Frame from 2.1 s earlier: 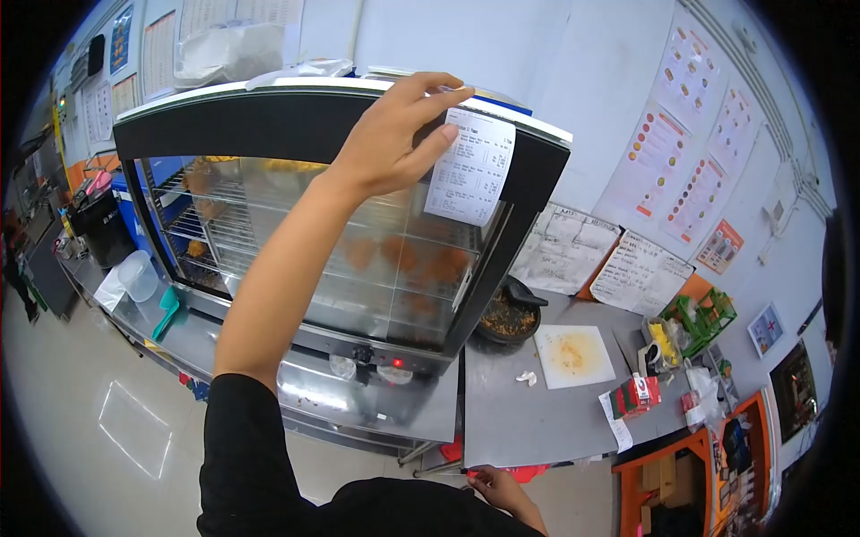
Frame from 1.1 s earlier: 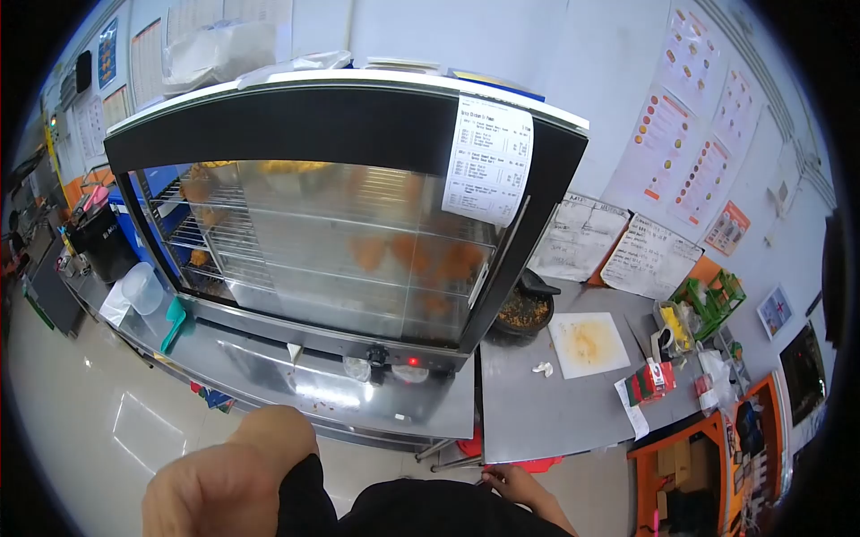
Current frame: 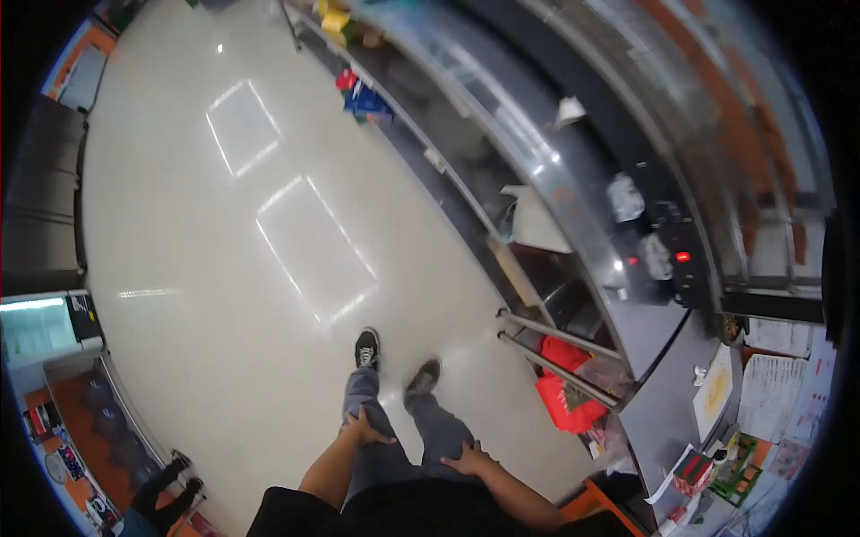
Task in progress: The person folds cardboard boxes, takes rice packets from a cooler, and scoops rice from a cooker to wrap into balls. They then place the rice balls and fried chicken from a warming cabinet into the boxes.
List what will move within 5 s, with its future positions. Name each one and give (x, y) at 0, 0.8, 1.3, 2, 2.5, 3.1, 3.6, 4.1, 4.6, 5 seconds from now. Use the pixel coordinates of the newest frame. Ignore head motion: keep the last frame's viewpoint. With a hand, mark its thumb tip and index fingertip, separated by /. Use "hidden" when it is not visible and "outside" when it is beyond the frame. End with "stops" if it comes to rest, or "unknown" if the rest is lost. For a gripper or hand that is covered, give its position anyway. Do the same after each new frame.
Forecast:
red and white cardboard meal box: hidden hidden hidden hidden hidden hidden hidden (427, 111) (361, 259) (511, 468)
red and white cardboard meal box: hidden hidden hidden hidden hidden hidden hidden (427, 118) (346, 271) (404, 492)
red and white cardboard meal box: hidden hidden hidden hidden hidden hidden hidden (446, 129) (379, 275) (413, 389)
left hand: (393, 439)/(358, 409) (360, 435)/(337, 417) (356, 434)/(334, 418) (345, 389)/(331, 379) (428, 140)/(418, 137) (468, 109)/(465, 110) (470, 106)/(466, 108) (423, 131)/(418, 128) (279, 309)/(293, 295) (298, 474)/(431, 450)
right hand: (441, 457)/(469, 434) (422, 433)/(452, 418) (417, 433)/(447, 421) (428, 378)/(443, 374) (472, 108)/(487, 105) (479, 107)/(483, 96) (478, 108)/(481, 103) (490, 111)/(500, 108) (404, 259)/(442, 210) (461, 506)/(555, 485)

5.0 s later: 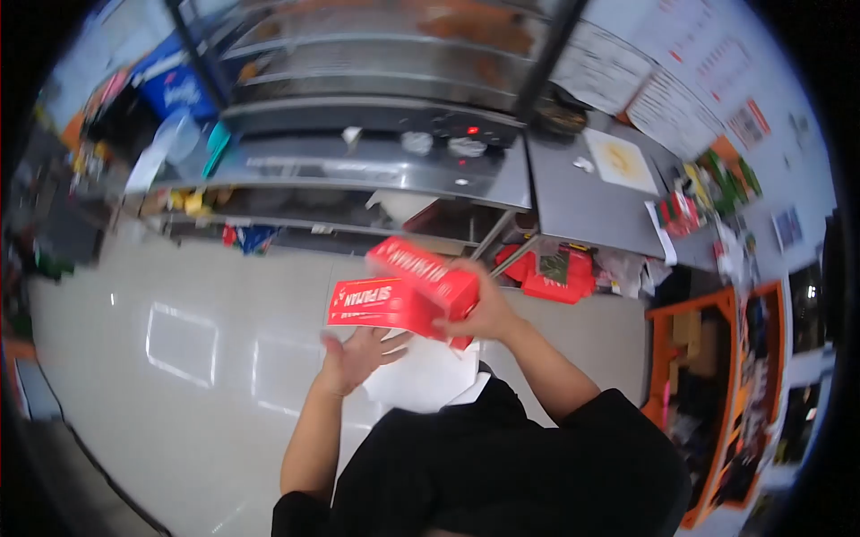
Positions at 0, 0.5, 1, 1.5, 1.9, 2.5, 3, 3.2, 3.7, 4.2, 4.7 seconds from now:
red and white cardboard meal box: (425, 275) (598, 245) (632, 219) (613, 175) (607, 216) (609, 214) (589, 221) (584, 218) (580, 220) (596, 204) (608, 188)
red and white cardboard meal box: (390, 322) (550, 204) (590, 138) stops
red and white cardboard meal box: (382, 309) (523, 199) (566, 150) (567, 152) (568, 154) (568, 154) (568, 154) (568, 154) (568, 154) (568, 154) (566, 144)
left hand: (329, 330)/(389, 302) (579, 202)/(575, 200) (603, 173)/(605, 152) (614, 192)/(607, 188) (596, 217)/(595, 197) (596, 220)/(595, 199) (581, 208)/(565, 192) (560, 198)/(554, 203) (557, 203)/(552, 211) (569, 214)/(560, 206) (561, 179)/(572, 160)
right hand: (441, 323)/(452, 262) (632, 245)/(645, 240) (672, 235)/(665, 234) (649, 218)/(641, 214) (630, 208)/(623, 204) (629, 196)/(622, 197) (611, 211)/(606, 212) (607, 214)/(603, 213) (610, 217)/(604, 218) (625, 201)/(621, 201) (613, 218)/(614, 210)

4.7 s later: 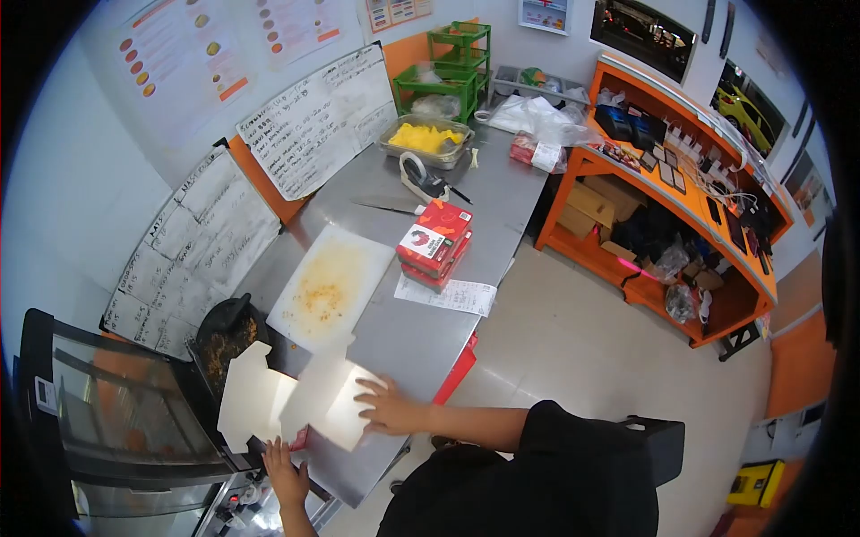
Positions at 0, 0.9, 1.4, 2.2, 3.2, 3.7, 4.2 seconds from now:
red and white cardboard meal box: (333, 399) (354, 341) stops
red and white cardboard meal box: (258, 400) (284, 475) (293, 463) (270, 454) (316, 411) (301, 423) (300, 417)
red and white cardboard meal box: (267, 409) (300, 473) (310, 469) (334, 485) (295, 467) (275, 463) (279, 461)
left hand: (300, 465)/(283, 439) (341, 484)/(335, 479) (360, 503)/(342, 493) (349, 496)/(325, 496) (333, 489)/(310, 482) (313, 481)/(281, 477) (309, 487)/(272, 481)
right hand: (370, 428)/(363, 415) (348, 484)/(333, 476) (337, 473)/(333, 462) (320, 443)/(324, 436) (361, 427)/(352, 427) (348, 437)/(338, 434) (342, 443)/(336, 434)

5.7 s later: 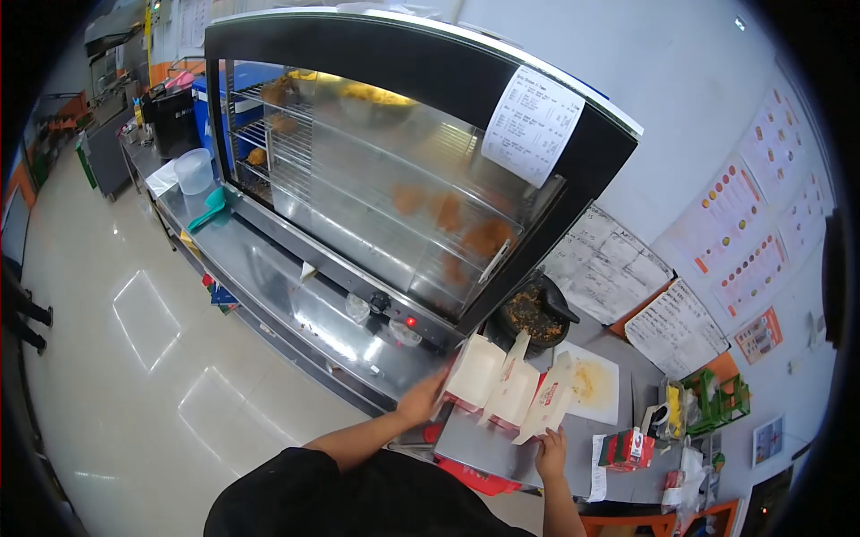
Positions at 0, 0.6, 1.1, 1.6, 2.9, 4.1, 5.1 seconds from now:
blue cooler lid: (235, 78) (235, 78) (235, 78) (235, 78) (242, 68) hidden (273, 56)
left hand: (446, 398)/(445, 370) (429, 402)/(425, 367) (273, 517)/(266, 497) (197, 467)/(197, 469) (186, 73)/(194, 57) unknown
right hand: (541, 444)/(540, 439) (544, 445)/(553, 428) (378, 472)/(369, 470) (211, 384)/(202, 375) (230, 68)/(232, 59) unknown

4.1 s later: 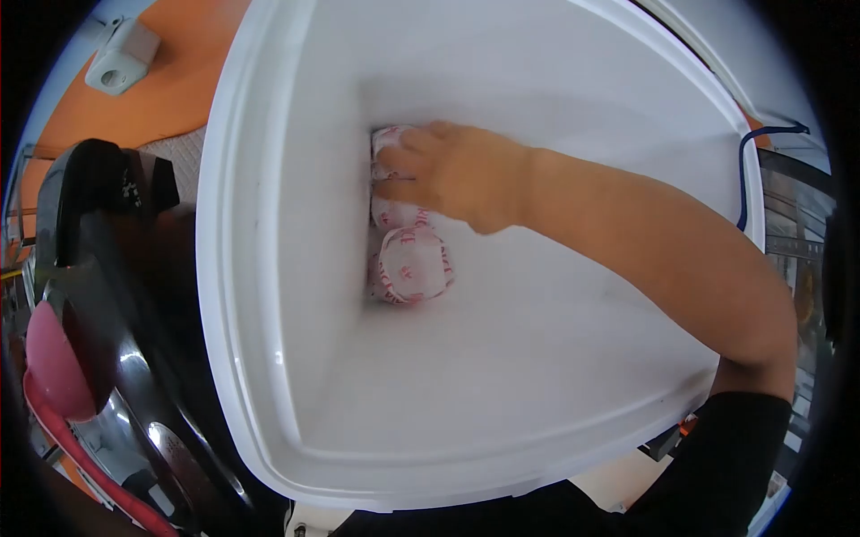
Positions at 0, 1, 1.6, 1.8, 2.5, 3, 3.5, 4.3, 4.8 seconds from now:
rice packet in pink-printed white paper: hidden (648, 483) outside (637, 534) (667, 507) (710, 474) (730, 436) (753, 387) (761, 352)

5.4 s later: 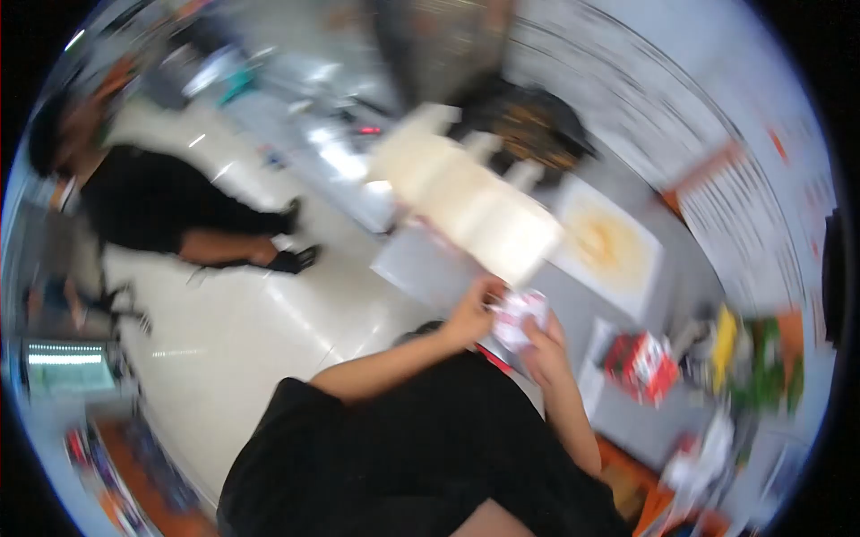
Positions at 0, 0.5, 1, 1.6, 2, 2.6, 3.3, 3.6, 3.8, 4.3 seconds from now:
rice packet in pink-printed white paper: (519, 320) (519, 250) (499, 244) (503, 245) (505, 249) (505, 249) hidden hidden hidden hidden
left hand: (502, 315)/(501, 284) (409, 326)/(397, 310) (372, 310)/(361, 302) (354, 290)/(346, 283) (336, 373)/(329, 364) (297, 406)/(298, 398) (190, 382)/(196, 379) (217, 410)/(222, 415) (197, 376)/(204, 381) (145, 301)/(148, 305)
right hand: (527, 317)/(524, 297) (513, 240)/(517, 221) (503, 257)/(507, 220) (506, 261)/(513, 217) (557, 223)/(568, 191) (344, 341)/(335, 325) (172, 340)/(168, 334) (117, 310)/(115, 306) (102, 293)/(101, 290) (124, 198)/(125, 192)

